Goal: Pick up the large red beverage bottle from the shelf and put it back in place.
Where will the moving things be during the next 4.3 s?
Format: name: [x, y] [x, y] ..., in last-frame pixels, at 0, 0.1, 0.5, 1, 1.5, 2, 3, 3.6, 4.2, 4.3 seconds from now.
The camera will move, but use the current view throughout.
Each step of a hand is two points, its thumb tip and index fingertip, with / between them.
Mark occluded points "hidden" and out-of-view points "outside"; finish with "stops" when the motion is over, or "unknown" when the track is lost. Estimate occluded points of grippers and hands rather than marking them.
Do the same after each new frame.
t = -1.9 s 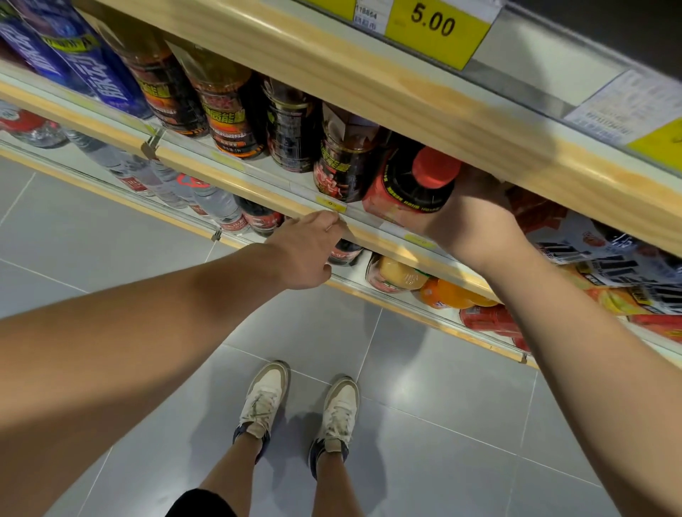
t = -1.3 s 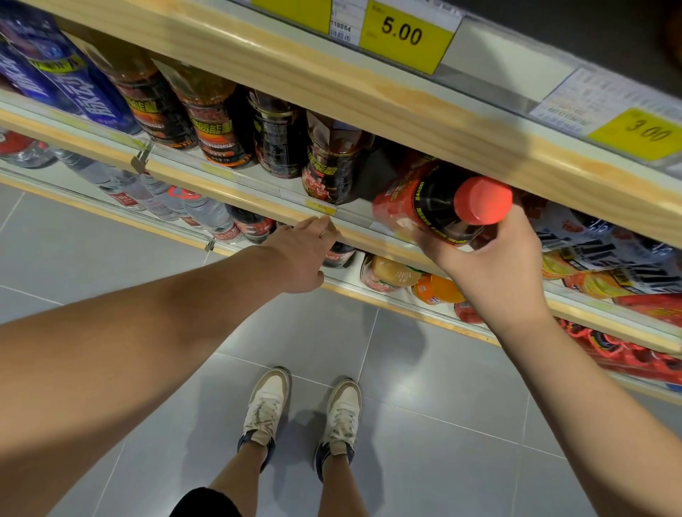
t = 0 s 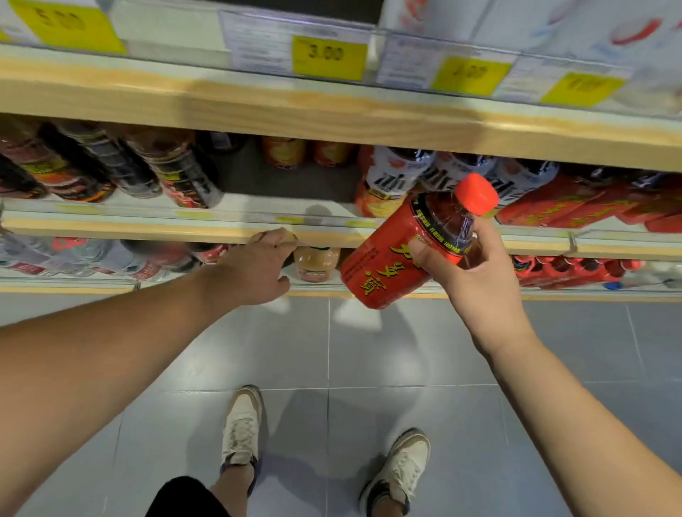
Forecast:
large red herbal tea bottle with red cap: [410, 247] [438, 250] [561, 262] [649, 261] outside outside [655, 197] [634, 195] [623, 192] [623, 190]
left hand: [289, 277]/[296, 236] [310, 282]/[318, 245] [411, 296]/[413, 264] [479, 292]/[476, 261] [522, 286]/[508, 265] [570, 290]/[558, 276] [571, 289]/[559, 268] stops
right hand: [413, 245]/[438, 213] [452, 253]/[473, 221] [609, 275]/[626, 242] outside outside outside outside outside [679, 199]/outside outside

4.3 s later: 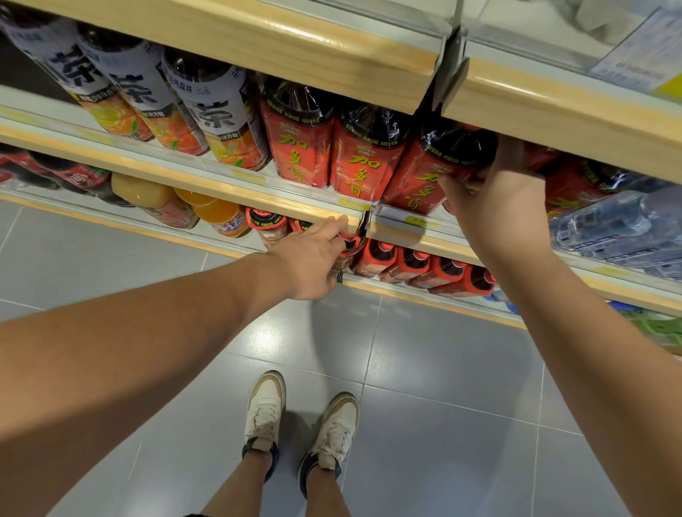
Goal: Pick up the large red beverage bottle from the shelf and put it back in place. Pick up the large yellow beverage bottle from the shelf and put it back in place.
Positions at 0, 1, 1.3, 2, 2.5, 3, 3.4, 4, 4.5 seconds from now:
large red herbal tea bottle with red cap: [435, 166] [432, 181] [432, 181] [432, 181] hidden hidden hidden hidden hidden
large yellow juice bottle with green cap: [152, 198] [152, 198] [152, 198] [152, 198] [152, 198] [152, 198] [152, 198] [146, 186] [157, 189]
left hand: [334, 273]/[340, 247] [156, 291]/[139, 236] outside outside [24, 268]/[27, 233] [120, 239]/[115, 218] [135, 224]/[132, 210] [154, 218]/[147, 216] [146, 218]/[159, 207]
right hand: [447, 177]/[490, 145] [218, 302]/[223, 241] [18, 323]/[36, 249] outside [43, 257]/[64, 219] [128, 238]/[135, 210] [134, 223]/[149, 204] [107, 170]/[128, 180] [114, 176]/[132, 180]

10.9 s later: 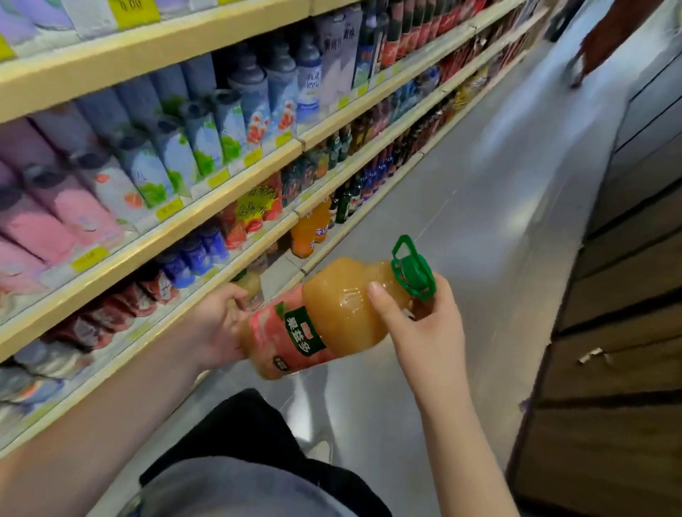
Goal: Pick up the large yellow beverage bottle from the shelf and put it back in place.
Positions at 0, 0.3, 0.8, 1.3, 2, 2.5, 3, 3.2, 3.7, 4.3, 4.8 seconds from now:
large yellow juice bottle with green cap: [330, 314] [355, 253] [353, 184] [339, 186] [308, 262] [294, 269] [287, 265] [283, 263] [277, 266] [276, 270] [271, 270]
left hand: [254, 298]/[257, 312] [289, 251]/[297, 272] [299, 210]/[301, 221] [299, 233]/[313, 235] [288, 300]/[290, 297] [277, 301]/[283, 296] [273, 288]/[278, 287] [270, 286]/[280, 283] [267, 280]/[267, 281] [265, 280]/[273, 275] [270, 283]/[270, 277]
right hand: [370, 290]/[400, 263] [392, 210]/[410, 195] [377, 135]/[384, 116] [358, 143]/[351, 123] [316, 247]/[310, 232] [302, 263]/[297, 247] [295, 260]/[291, 245] [291, 261]/[285, 245] [285, 267]/[277, 252] [282, 272]/[274, 259] [274, 269]/[267, 254]

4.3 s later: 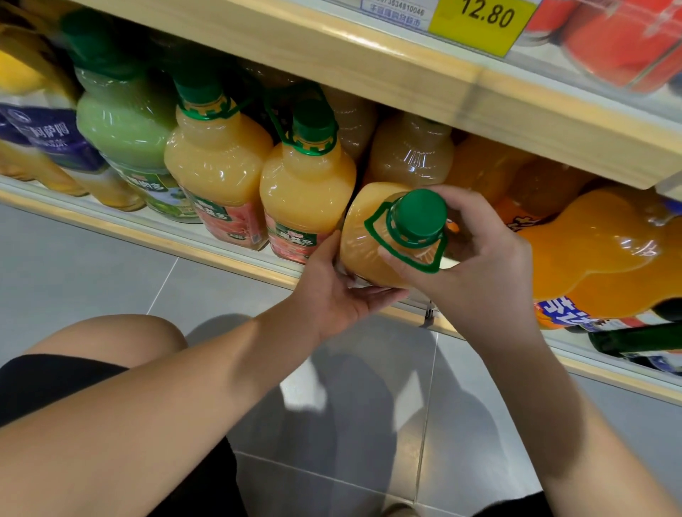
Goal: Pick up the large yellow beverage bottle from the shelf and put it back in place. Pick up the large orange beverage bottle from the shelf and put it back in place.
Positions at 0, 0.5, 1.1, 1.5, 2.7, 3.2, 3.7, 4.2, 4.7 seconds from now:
large yellow juice bottle with green cap: [389, 237] [383, 226] [386, 215] [391, 216] hidden hidden hidden hidden hidden
left hand: [352, 231]/[377, 247] [353, 249]/[368, 242] [362, 252]/[365, 237] [358, 251]/[364, 252] unknown
right hand: [388, 248]/[420, 193] [385, 221]/[420, 170] [391, 197]/[429, 153] [388, 204]/[430, 156] unknown

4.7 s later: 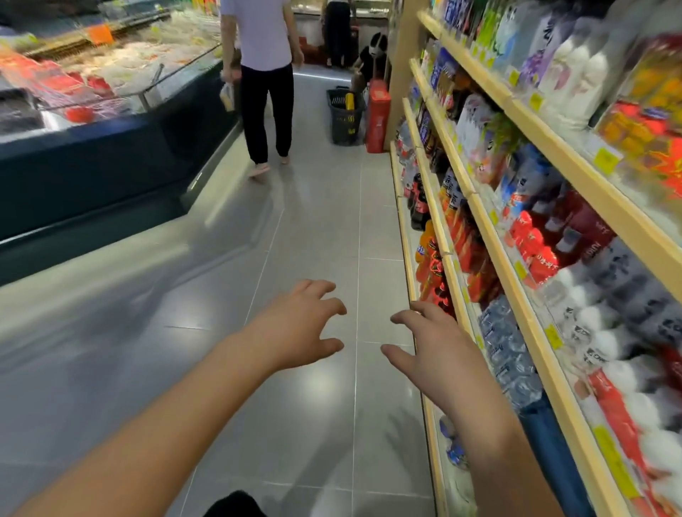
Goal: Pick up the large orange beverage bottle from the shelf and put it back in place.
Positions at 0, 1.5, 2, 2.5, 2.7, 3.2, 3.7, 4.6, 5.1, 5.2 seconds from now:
left hand: [344, 340]/[348, 306] [384, 124]/[388, 118] [415, 128]/[424, 126] [416, 127]/[428, 130] [412, 130]/[423, 133] [405, 165]/[417, 169] [404, 220]/[413, 222] [409, 238]/[415, 239] stops
right hand: [384, 342]/[390, 313] [399, 128]/[407, 125] [423, 129]/[434, 130] [418, 128]/[428, 135] [416, 133]/[424, 139] [411, 163]/[422, 169] [407, 218]/[414, 222] [416, 229]/[427, 233] [429, 217]/[427, 223] [431, 216]/[434, 224]

